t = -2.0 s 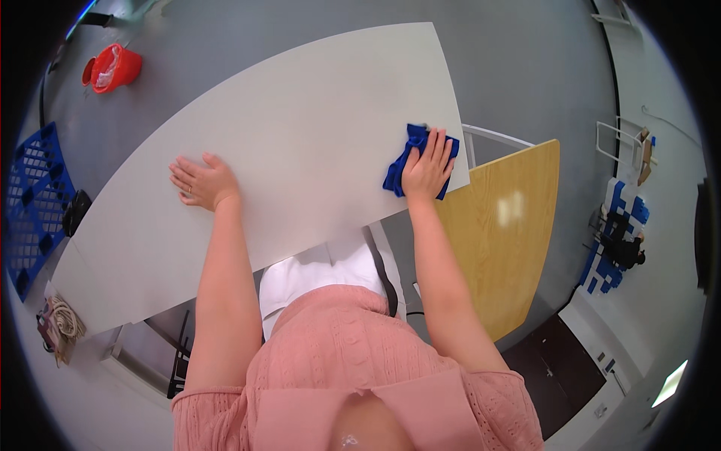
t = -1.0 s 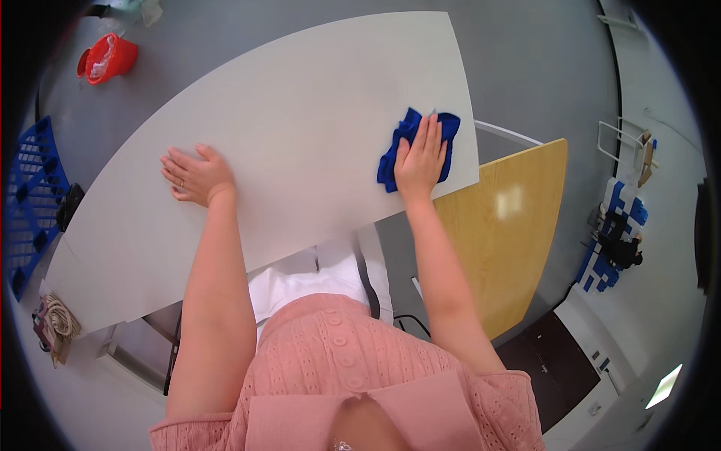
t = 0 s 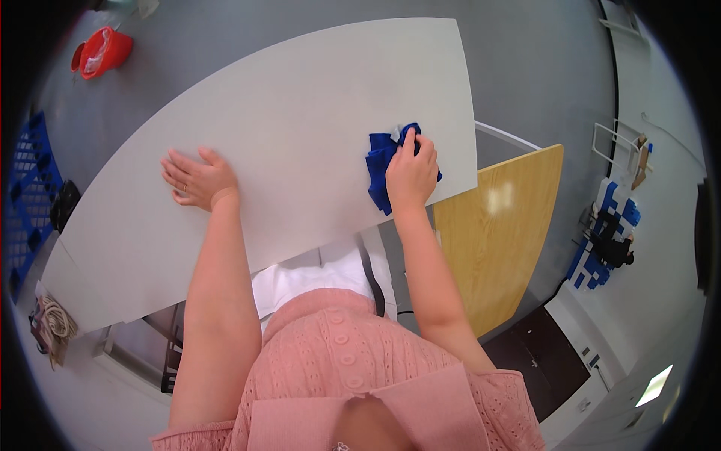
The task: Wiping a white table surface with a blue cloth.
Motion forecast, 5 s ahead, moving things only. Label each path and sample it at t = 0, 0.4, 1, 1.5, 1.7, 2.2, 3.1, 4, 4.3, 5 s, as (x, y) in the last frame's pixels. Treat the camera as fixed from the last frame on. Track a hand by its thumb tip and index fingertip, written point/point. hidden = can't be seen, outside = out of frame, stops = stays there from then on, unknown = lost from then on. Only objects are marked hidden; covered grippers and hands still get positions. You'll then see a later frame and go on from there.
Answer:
blue cloth: (397, 167) (394, 167) (399, 155) (392, 160) (392, 163) (400, 143) (397, 151) (399, 154) (397, 156) (415, 142)
right hand: (405, 148)/(416, 130) (406, 149)/(413, 132) (415, 139)/(421, 122) (411, 149)/(419, 130) (410, 146)/(417, 127) (414, 128)/(418, 107) (403, 136)/(412, 118) (420, 130)/(420, 115) (417, 131)/(417, 119) (441, 122)/(443, 118)

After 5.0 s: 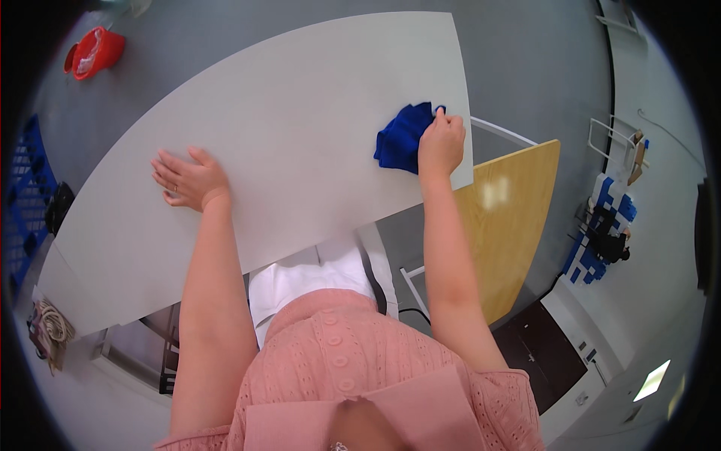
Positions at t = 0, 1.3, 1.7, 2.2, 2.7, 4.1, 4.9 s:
blue cloth: (410, 139) (427, 145) (433, 145) (433, 152) (434, 156) (431, 154) (431, 148)
right hand: (437, 119)/(439, 114) (461, 129)/(460, 130) (465, 130)/(464, 126) (464, 136)/(462, 131) (462, 143)/(461, 137) (462, 127)/(470, 133) (461, 121)/(468, 126)

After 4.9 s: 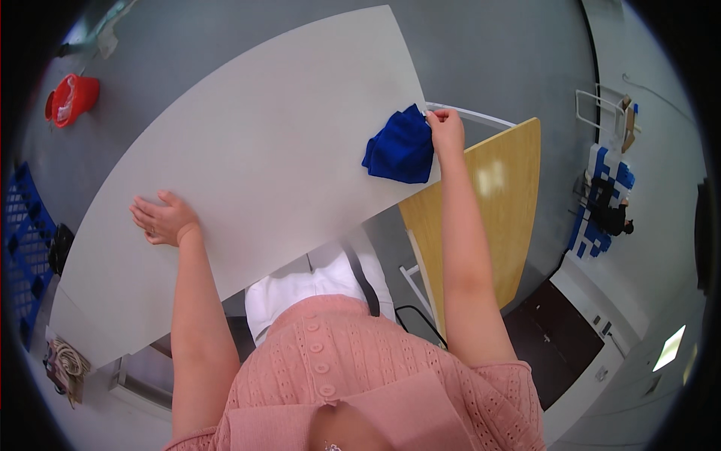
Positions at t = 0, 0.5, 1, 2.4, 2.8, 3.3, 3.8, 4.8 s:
blue cloth: (401, 147) (399, 150) (399, 151) (407, 134) (397, 78) (398, 67) (398, 64) (393, 59)
right hand: (428, 114)/(437, 118) (426, 119)/(435, 121) (423, 119)/(433, 123) (420, 86)/(429, 92) (396, 29)/(408, 37) (400, 18)/(403, 29) (405, 14)/(407, 23) (396, 7)/(395, 20)

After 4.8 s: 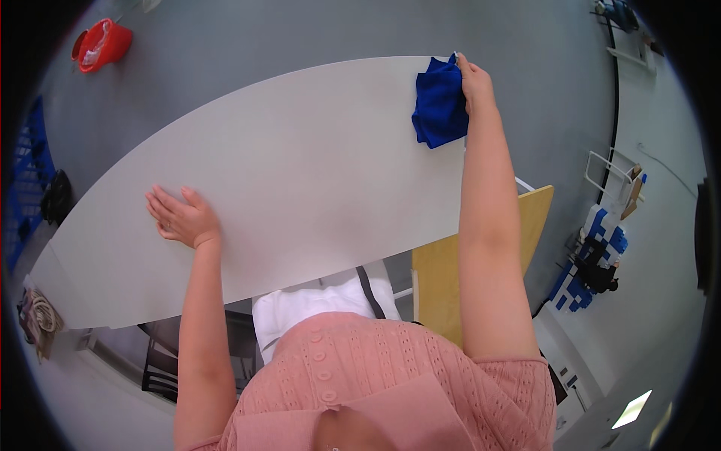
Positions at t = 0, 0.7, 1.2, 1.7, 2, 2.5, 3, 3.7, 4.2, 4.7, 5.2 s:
blue cloth: (440, 103) (432, 108) (428, 106) (429, 108) (433, 109) (428, 111) (429, 112) (425, 104) (420, 105) (416, 102) (409, 124)
right hand: (458, 53)/(451, 64) (451, 72)/(445, 82) (451, 62)/(444, 67) (452, 68)/(443, 68) (457, 70)/(450, 70) (451, 70)/(448, 75) (451, 73)/(450, 80) (445, 58)/(448, 64) (441, 61)/(445, 67) (436, 57)/(443, 52) (394, 103)/(425, 86)

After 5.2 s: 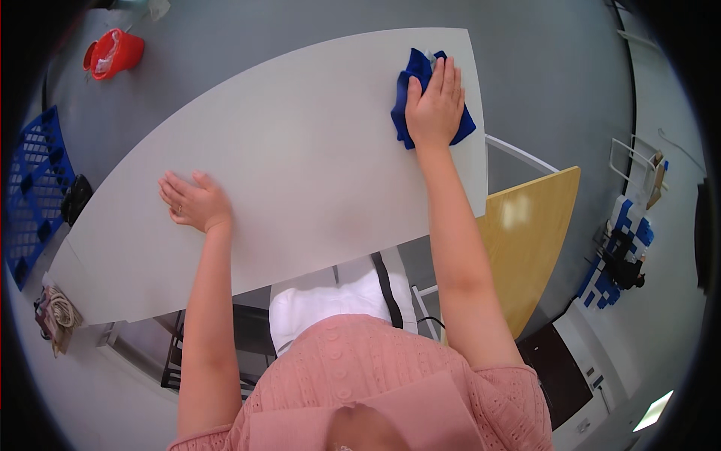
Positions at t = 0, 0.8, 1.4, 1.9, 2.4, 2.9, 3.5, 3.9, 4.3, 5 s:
blue cloth: (429, 100) (383, 143) (374, 159) (370, 157) (371, 159) (375, 152) (373, 161) (370, 162) (367, 165) (365, 158)
right hand: (411, 79)/(442, 61) (368, 127)/(394, 101) (371, 140)/(383, 116) (369, 134)/(382, 110) (370, 136)/(381, 115) (375, 126)/(385, 105) (369, 140)/(379, 112) (364, 139)/(373, 115) (360, 144)/(370, 119) (363, 130)/(370, 107)

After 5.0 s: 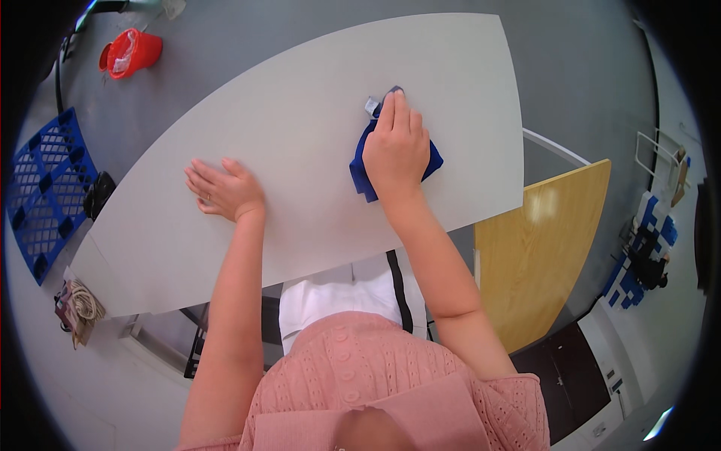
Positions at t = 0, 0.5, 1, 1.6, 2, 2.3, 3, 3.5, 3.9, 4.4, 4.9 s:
blue cloth: (393, 149) (394, 160) (395, 149) (394, 156) (395, 148) (395, 151) (406, 161) (412, 152) (410, 161) (411, 152) (411, 161)
right hand: (390, 120)/(396, 96) (387, 139)/(394, 115) (391, 124)/(397, 99) (386, 133)/(393, 108) (391, 121)/(398, 96) (392, 128)/(396, 101) (424, 152)/(434, 128) (433, 138)/(443, 117) (429, 148)/(437, 125) (431, 136)/(438, 113) (430, 145)/(437, 123)

